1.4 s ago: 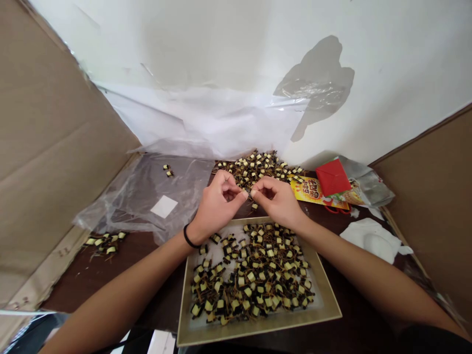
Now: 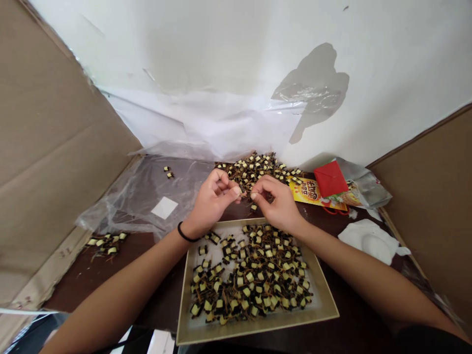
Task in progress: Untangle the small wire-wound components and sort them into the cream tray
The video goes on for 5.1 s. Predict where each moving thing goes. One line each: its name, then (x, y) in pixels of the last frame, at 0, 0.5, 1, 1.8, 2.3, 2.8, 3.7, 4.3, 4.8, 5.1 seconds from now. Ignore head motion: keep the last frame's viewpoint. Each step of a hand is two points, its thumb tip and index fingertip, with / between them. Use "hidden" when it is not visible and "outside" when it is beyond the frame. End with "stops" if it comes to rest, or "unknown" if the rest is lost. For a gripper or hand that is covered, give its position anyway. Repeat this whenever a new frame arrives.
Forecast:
left hand: (246, 189)/(227, 186) (248, 193)/(234, 183) (251, 198)/(240, 185) (248, 194)/(241, 188) (251, 198)/(236, 191) (247, 192)/(235, 185) (246, 192)/(238, 185) (246, 191)/(237, 184) (247, 193)/(239, 185) (250, 196)/(240, 187)
right hand: (252, 193)/(255, 200) (256, 182)/(248, 183) (249, 188)/(251, 196) (248, 192)/(251, 197) (250, 189)/(253, 194) (255, 188)/(253, 196) (252, 192)/(250, 195) (252, 192)/(248, 193) (250, 192)/(251, 197) (250, 194)/(252, 201)

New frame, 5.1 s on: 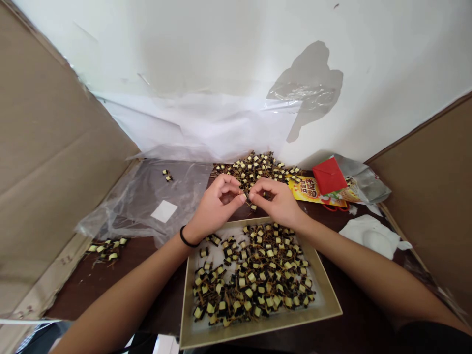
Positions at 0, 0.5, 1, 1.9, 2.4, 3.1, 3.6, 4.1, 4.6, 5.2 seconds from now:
left hand: (249, 197)/(238, 188) (244, 194)/(234, 189) (241, 195)/(232, 190) (239, 193)/(231, 189) (247, 194)/(238, 188) (250, 195)/(239, 191) (251, 198)/(234, 193) (238, 190)/(228, 185) (240, 194)/(232, 187) (243, 195)/(232, 187)
right hand: (249, 195)/(251, 201) (249, 197)/(250, 204) (250, 196)/(250, 203) (247, 197)/(245, 202) (248, 195)/(244, 187) (247, 198)/(244, 191) (246, 201)/(244, 192) (246, 200)/(246, 203) (251, 199)/(244, 207) (250, 192)/(252, 197)

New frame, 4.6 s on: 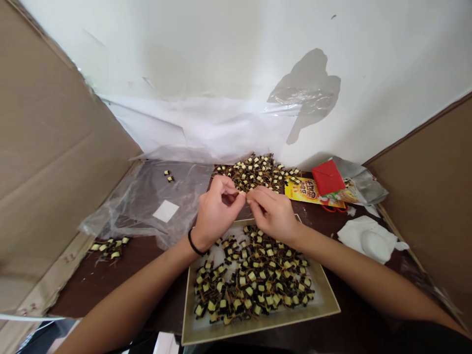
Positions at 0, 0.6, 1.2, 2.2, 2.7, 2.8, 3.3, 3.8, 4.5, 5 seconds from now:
left hand: (241, 194)/(233, 188) (244, 195)/(233, 188) (248, 200)/(236, 194) (243, 196)/(232, 189) (246, 198)/(235, 191) (247, 198)/(237, 192) (248, 199)/(236, 194) (245, 189)/(230, 182) (244, 191)/(244, 186) (245, 194)/(241, 186)
right hand: (251, 199)/(245, 207) (251, 193)/(253, 198) (250, 198)/(250, 201) (251, 199)/(251, 203) (251, 194)/(254, 199) (251, 196)/(252, 199) (250, 199)/(251, 202) (246, 196)/(248, 187) (246, 201)/(243, 183) (247, 198)/(245, 191)

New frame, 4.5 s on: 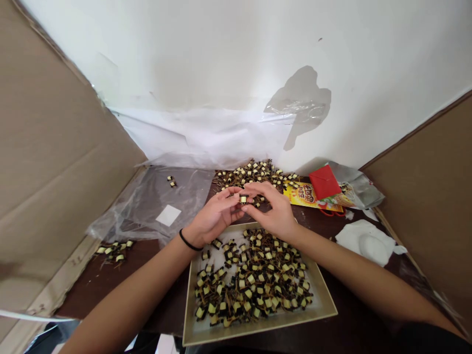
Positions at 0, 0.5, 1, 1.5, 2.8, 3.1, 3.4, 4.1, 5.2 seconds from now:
left hand: (243, 196)/(243, 191) (244, 198)/(240, 191) (244, 198)/(239, 185) (239, 189)/(239, 190) (250, 201)/(243, 190) stops
right hand: (245, 205)/(242, 188) (245, 202)/(244, 196) (246, 201)/(242, 200) (244, 203)/(248, 199) (249, 197)/(250, 198) (249, 199)/(250, 200) (250, 201)/(251, 200) (247, 201)/(250, 204) (246, 199)/(248, 202)

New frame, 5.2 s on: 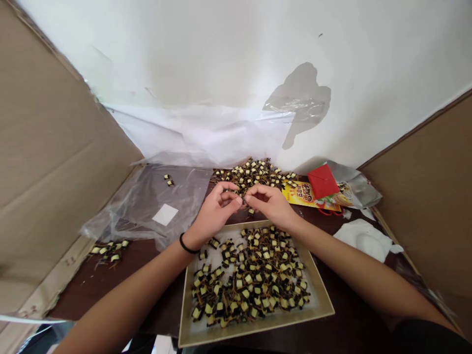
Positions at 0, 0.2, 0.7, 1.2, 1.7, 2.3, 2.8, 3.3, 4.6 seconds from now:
right hand: (243, 198)/(246, 202) (244, 198)/(246, 201) (247, 198)/(249, 204) (249, 197)/(249, 206) (246, 202)/(241, 208) (248, 196)/(250, 203) (249, 198)/(251, 206) (252, 193)/(254, 201) (249, 197)/(252, 205)

